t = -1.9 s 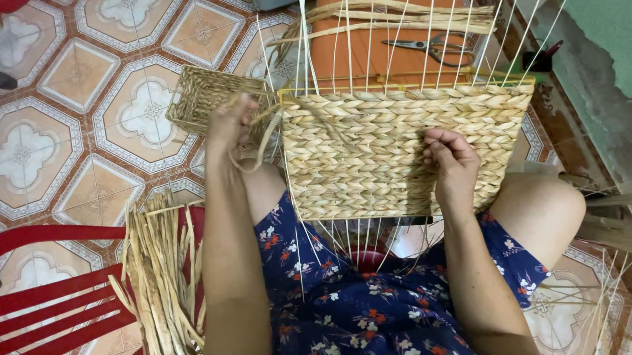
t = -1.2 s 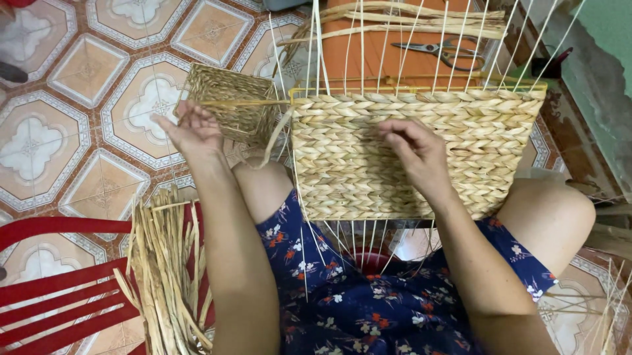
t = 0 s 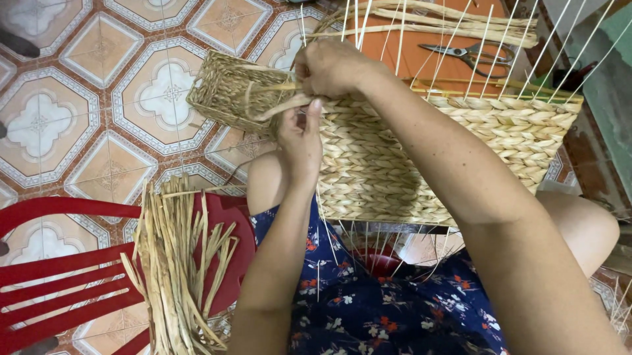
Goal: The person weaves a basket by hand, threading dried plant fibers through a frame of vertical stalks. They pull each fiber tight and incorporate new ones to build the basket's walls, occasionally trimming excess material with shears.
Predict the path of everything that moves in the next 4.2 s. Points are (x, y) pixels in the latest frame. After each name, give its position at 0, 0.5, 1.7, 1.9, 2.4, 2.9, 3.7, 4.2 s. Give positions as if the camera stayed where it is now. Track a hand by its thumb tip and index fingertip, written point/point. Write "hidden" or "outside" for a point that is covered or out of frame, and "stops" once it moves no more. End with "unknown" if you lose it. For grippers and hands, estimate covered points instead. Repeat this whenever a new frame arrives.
long dried fiber strand: (272, 88) (284, 75) (294, 86) (293, 87) (295, 87) (295, 89) (295, 92) (270, 97)
short dried fiber strand: (281, 106) (294, 88) hidden hidden hidden hidden hidden hidden
left hand: (318, 104)/(314, 100) (314, 92)/(311, 95) (319, 93)/(319, 97) (323, 94)/(317, 103) (319, 97)/(321, 110) (311, 86)/(321, 86) (315, 90)/(321, 91) (304, 86)/(313, 95)
right hand: (306, 92)/(313, 84) (312, 81)/(313, 81) (344, 69)/(330, 79) (334, 73)/(321, 79) (323, 88)/(324, 82) (334, 85)/(329, 78) (355, 99)/(350, 84) (329, 73)/(331, 55)

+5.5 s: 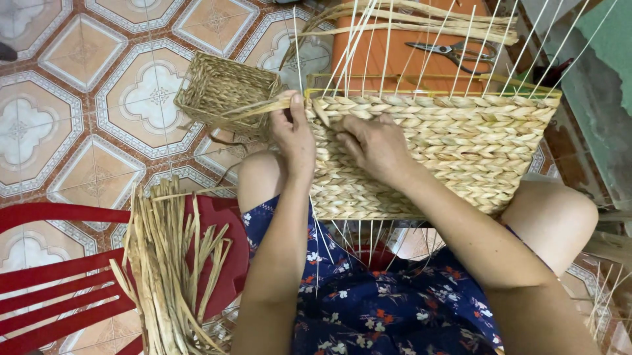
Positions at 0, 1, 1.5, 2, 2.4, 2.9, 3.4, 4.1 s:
large unfinished woven basket: (423, 155) (422, 161) (421, 163) (421, 166) stops
long dried fiber strand: (252, 110) (276, 156) (367, 129) (439, 98) (369, 118) (409, 144) (329, 93) hidden
short dried fiber strand: (323, 116) (325, 116) (328, 126) (331, 137) (331, 137) (327, 138) (345, 124) hidden
left hand: (295, 98)/(298, 99) (315, 102)/(321, 102) (330, 103)/(325, 103) (332, 116)/(334, 106) (325, 112)/(330, 107) (320, 109)/(324, 103) (328, 112)/(323, 113) (335, 111)/(332, 111)
right hand: (339, 139)/(341, 133) (329, 104)/(329, 74) (325, 141)/(319, 133) (368, 118)/(379, 100) (384, 126)/(399, 122) (337, 178)/(325, 155) (362, 110)/(352, 97) (345, 127)/(343, 119)

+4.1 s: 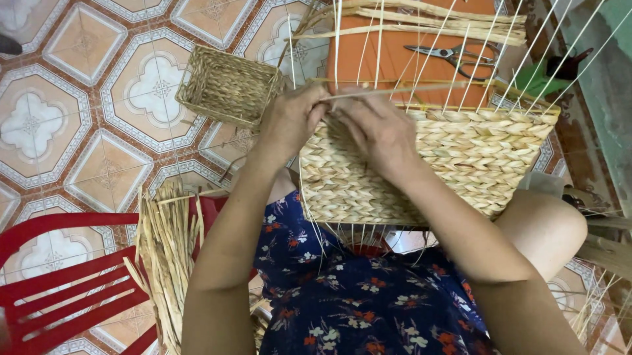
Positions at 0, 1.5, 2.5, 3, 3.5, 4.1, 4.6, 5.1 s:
long dried fiber strand: hidden (471, 154) (420, 103) (376, 117) (446, 73) (392, 123) (475, 76) (492, 96)
short dried fiber strand: hidden hidden (334, 135) (346, 120) (346, 120) (346, 120) (365, 111) (340, 99)
left hand: (327, 103)/(325, 103) (329, 105)/(333, 104) (330, 104)/(327, 99) (324, 96)/(325, 97) (341, 111)/(347, 109) (318, 102)/(318, 102) (341, 108)/(342, 102) (346, 109)/(343, 100)
right hand: (336, 122)/(333, 114) (372, 123)/(366, 126) (352, 137)/(353, 141) (359, 96)/(359, 93) (389, 111)/(398, 87) (406, 134)/(413, 130) (368, 109)/(369, 105) (362, 110)/(355, 97)

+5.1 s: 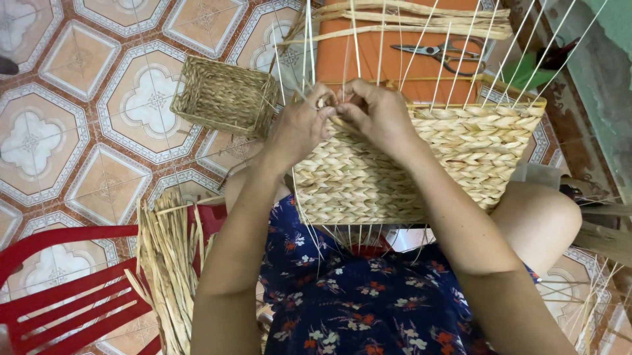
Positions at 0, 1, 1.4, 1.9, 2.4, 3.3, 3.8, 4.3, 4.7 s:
large unfinished woven basket: (408, 164) (411, 161) (411, 160) (406, 161) (406, 160) (397, 168) (396, 163) (400, 158) (398, 155)
long dried fiber strand: (472, 89) (359, 154) (362, 153) (356, 157) stops
short dried fiber strand: (324, 101) hidden hidden (357, 134) stops
long pale dried fiber strand: hidden hidden hidden hidden hidden hidden hidden (203, 231) (201, 189)
left hand: (332, 110)/(329, 102) (349, 110)/(347, 105) (339, 104)/(339, 89) (313, 108)/(319, 97) (313, 104)/(314, 106) (197, 242)/(188, 249) (200, 253)/(203, 258) (199, 240)/(203, 234) (203, 196)/(207, 190)
right hand: (348, 110)/(341, 98) (351, 109)/(360, 105) (357, 116)/(365, 108) (364, 114)/(375, 112) (371, 109)/(383, 110) (508, 157)/(508, 152) (507, 156)/(515, 147) (509, 150)/(522, 145) (501, 143)/(517, 138)

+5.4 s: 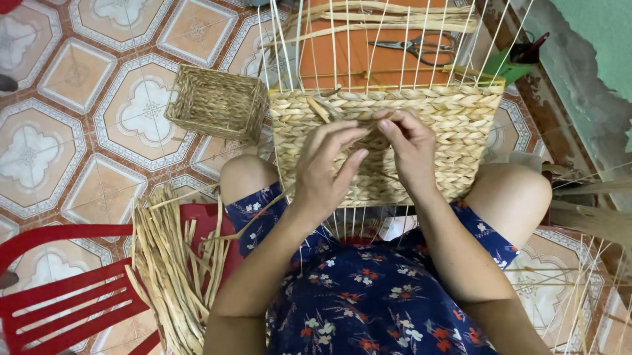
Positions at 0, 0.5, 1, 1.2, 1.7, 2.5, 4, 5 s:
long dried fiber strand: (322, 111) (322, 111) (322, 111) (322, 111) (322, 111) (322, 111) (360, 146) (370, 146)
long pale dried fiber strand: (272, 204) (382, 150) (427, 115) (463, 87) (432, 119) (438, 124) (368, 69) (428, 119)
left hand: (365, 156)/(360, 141) (300, 162)/(296, 147) (282, 140)/(283, 133) (284, 126)/(288, 122) (321, 94)/(316, 88) (321, 105)/(315, 102) (330, 93)/(325, 91) (341, 94)/(341, 95)
right hand: (382, 126)/(377, 121) (441, 74)/(427, 72) (529, 143)/(535, 134) (365, 145)/(365, 133) (337, 94)/(341, 87) (324, 99)/(333, 94) (352, 93)/(343, 76) (358, 100)/(367, 96)

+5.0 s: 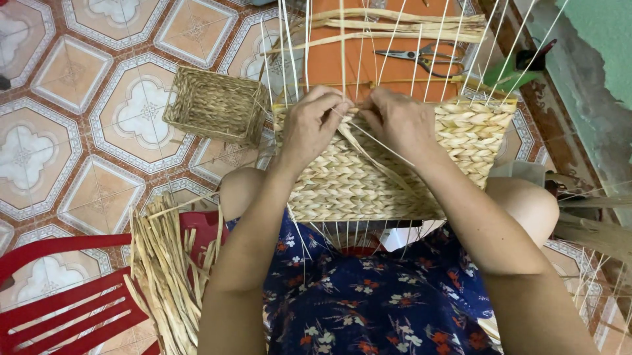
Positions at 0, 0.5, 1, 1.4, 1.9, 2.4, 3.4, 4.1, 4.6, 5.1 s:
long dried fiber strand: (375, 163) (362, 139) (354, 128) (346, 115) (407, 122) (440, 104) (387, 111) (467, 151) (471, 144) hidden
long pale dried fiber strand: (439, 148) (456, 139) (458, 145) (458, 145) (458, 145) (437, 152) (399, 165) hidden hidden hidden
left hand: (346, 106)/(346, 107) (329, 108)/(327, 96) (345, 100)/(346, 98) (354, 112)/(353, 109) (350, 108)/(345, 107) (351, 105)/(349, 107) (361, 109)/(361, 106) (364, 114)/(365, 110) (363, 109)/(363, 110) (362, 108)/(361, 115)
right hand: (364, 112)/(373, 109) (362, 122)/(372, 110) (352, 135)/(352, 115) (362, 110)/(365, 106) (378, 111)/(369, 88) (396, 118)/(388, 118) (398, 118)/(417, 117) (380, 118)/(379, 118) (388, 111)/(388, 90) (381, 123)/(382, 108)

